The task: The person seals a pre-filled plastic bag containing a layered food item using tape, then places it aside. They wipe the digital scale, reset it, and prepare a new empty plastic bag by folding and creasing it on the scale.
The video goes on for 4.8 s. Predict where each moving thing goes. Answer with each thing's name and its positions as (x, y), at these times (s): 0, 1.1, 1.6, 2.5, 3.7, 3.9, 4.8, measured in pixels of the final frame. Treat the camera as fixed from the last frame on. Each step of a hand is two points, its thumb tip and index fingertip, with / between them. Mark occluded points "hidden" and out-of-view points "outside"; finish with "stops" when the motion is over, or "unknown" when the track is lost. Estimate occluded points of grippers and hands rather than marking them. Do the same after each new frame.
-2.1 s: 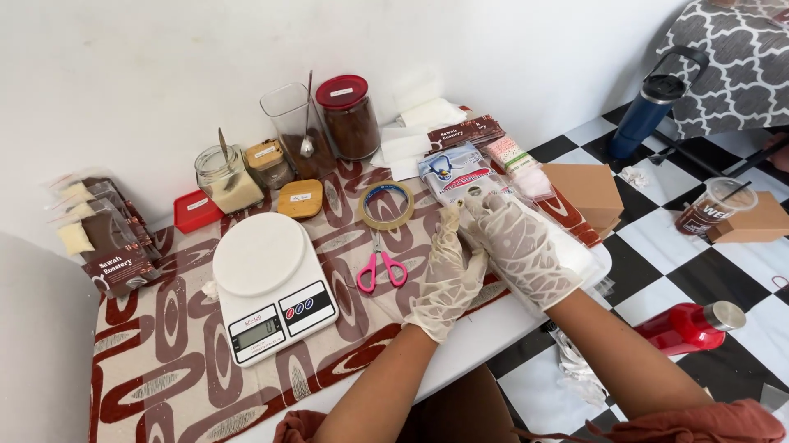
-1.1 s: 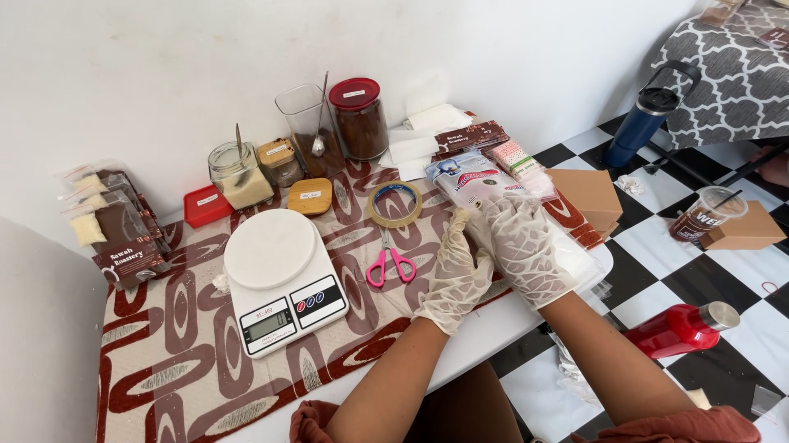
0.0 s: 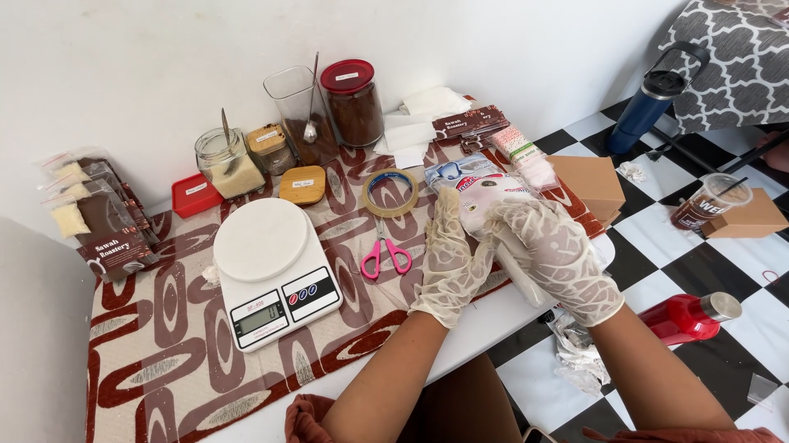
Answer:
penguin-print pack of plastic bags: (496, 204) (504, 218) stops
left hand: (491, 230)/(451, 193) (520, 251)/(517, 243) (532, 275)/(528, 260) (541, 284)/(522, 243) (502, 251)/(481, 220) (499, 249)/(482, 221) (544, 327)/(532, 275)
right hand: (499, 246)/(519, 211) (561, 252)/(583, 218) (543, 284)/(589, 238) (553, 274)/(592, 232) (586, 372)/(598, 338) (581, 375)/(619, 341) (582, 315)/(595, 271)

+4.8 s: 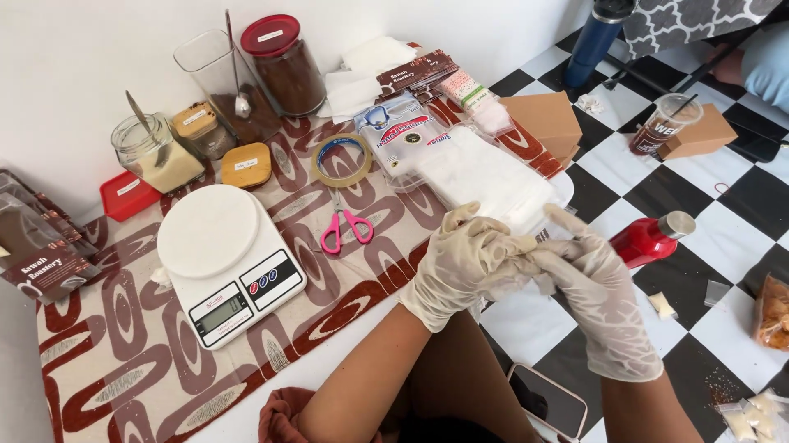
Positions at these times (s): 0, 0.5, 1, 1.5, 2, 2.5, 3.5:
left hand: (507, 272)/(491, 223) (628, 287)/(597, 219) (602, 271)/(574, 262) (556, 287)/(609, 262) (585, 335)/(562, 312) (532, 413)/(529, 388) (411, 180)/(401, 180)
right hand: (540, 255)/(549, 210) (662, 250)/(680, 219) (744, 239)/(741, 222) (717, 258)/(733, 232) (570, 242)/(573, 218) (517, 212)/(507, 184) (411, 190)/(425, 169)

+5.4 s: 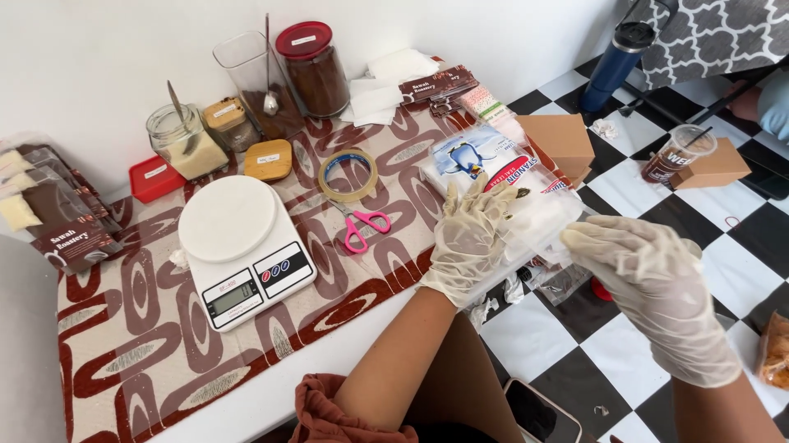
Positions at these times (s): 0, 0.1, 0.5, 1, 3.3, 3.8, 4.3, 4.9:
clear empty plastic bag: (561, 230) (575, 239) (486, 188) (197, 203) (195, 196) (226, 189) (184, 217) (193, 229)
left hand: (476, 205)/(503, 176) (512, 233)/(520, 189) (466, 280)/(407, 195) (190, 224)/(192, 218) (197, 262)/(225, 239) (240, 261)/(242, 232) (241, 259)/(214, 251) (256, 297)/(224, 261)
right hand: (644, 251)/(590, 228) (596, 255)/(588, 247) (553, 181)/(549, 169) (222, 204)/(226, 185) (214, 265)/(187, 228) (216, 262)/(194, 232) (229, 270)/(193, 246) (237, 265)/(231, 247)

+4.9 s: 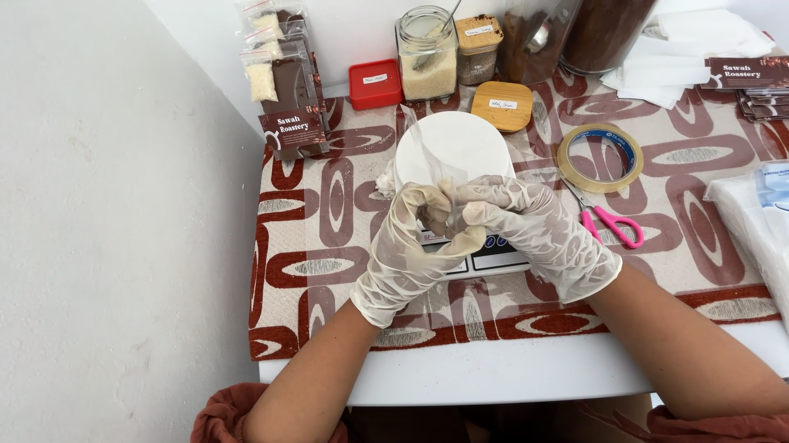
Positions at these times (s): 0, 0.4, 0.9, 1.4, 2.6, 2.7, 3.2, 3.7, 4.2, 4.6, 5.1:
clear empty plastic bag: (429, 160) (431, 152) (471, 129) (440, 134) (440, 134) (446, 125) (475, 133) (482, 134) stops
left hand: (472, 263)/(443, 207) (469, 248)/(440, 198) (461, 230)/(433, 191) (462, 239)/(444, 210) (433, 208)/(428, 190) (407, 198)/(421, 182) (432, 206)/(431, 187) (462, 215)/(453, 187) (447, 211)/(462, 193) (460, 218)/(469, 194) (457, 214)/(468, 195)
right hand: (461, 218)/(457, 193) (455, 222)/(455, 186) (457, 213)/(466, 175) (482, 201)/(459, 187) (451, 210)/(454, 180) (457, 208)/(458, 178) (457, 208)/(457, 183) (464, 209)/(464, 193) (464, 208)/(465, 194) (458, 224)/(460, 195) (464, 208)/(465, 198)

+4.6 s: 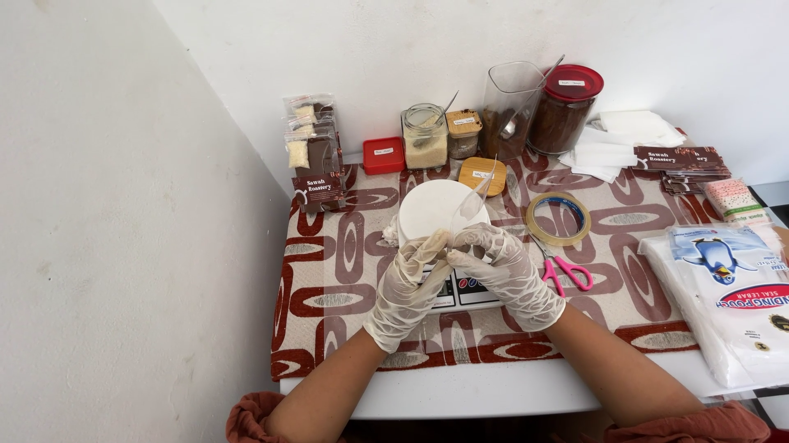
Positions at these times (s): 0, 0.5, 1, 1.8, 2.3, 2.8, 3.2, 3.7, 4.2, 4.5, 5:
clear empty plastic bag: (469, 204) (467, 204) (468, 205) (468, 203) (429, 212) (421, 211) (420, 208) (430, 207) (450, 190) (433, 228) (436, 236)
left hand: (449, 262)/(455, 244) (446, 259)/(454, 245) (439, 256)/(449, 255) (441, 251)/(431, 240) (441, 264)/(438, 252) (445, 256)/(434, 240) (444, 259)/(435, 241) (424, 261)/(409, 236) (425, 251)/(416, 227) (433, 244)/(429, 231) (424, 250)/(430, 238)
right hand: (448, 267)/(449, 244) (451, 254)/(453, 247) (453, 256)/(454, 245) (439, 267)/(444, 243) (446, 254)/(447, 247) (434, 282)/(444, 249) (435, 275)/(444, 242) (435, 270)/(444, 239) (440, 255)/(448, 227) (443, 249)/(450, 224) (435, 257)/(449, 219)

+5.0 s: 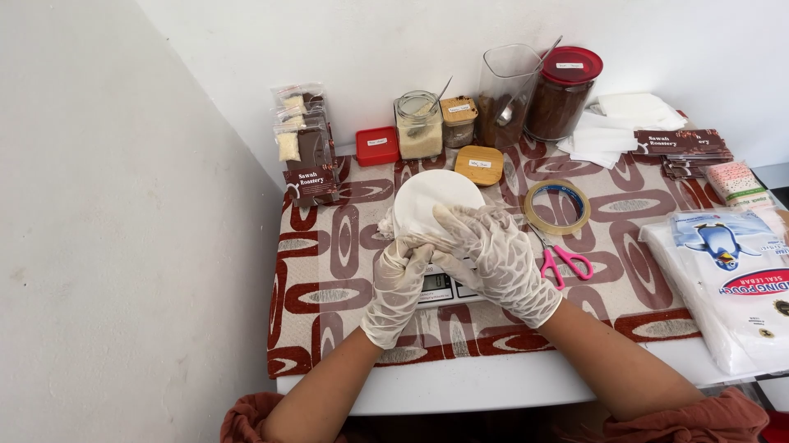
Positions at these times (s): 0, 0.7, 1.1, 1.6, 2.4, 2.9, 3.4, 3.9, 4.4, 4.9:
clear empty plastic bag: (432, 230) (428, 241) (424, 233) (430, 225) (432, 252) (423, 245) (430, 208) (457, 198) (439, 209) (442, 210)
left hand: (419, 243)/(425, 232) (427, 247)/(430, 252) (402, 240)/(401, 228) (455, 262)/(407, 200) (453, 259)/(420, 209) (462, 259)/(431, 215) (416, 245)/(418, 239) (409, 230)/(420, 230) (435, 251)/(423, 241) (432, 255)/(426, 250)
right hand: (430, 251)/(443, 212) (429, 251)/(441, 236) (445, 254)/(447, 219) (444, 249)/(430, 238) (445, 258)/(437, 253) (443, 262)/(430, 254) (447, 244)/(449, 232) (433, 249)/(442, 222) (447, 265)/(432, 250) (435, 264)/(427, 253)

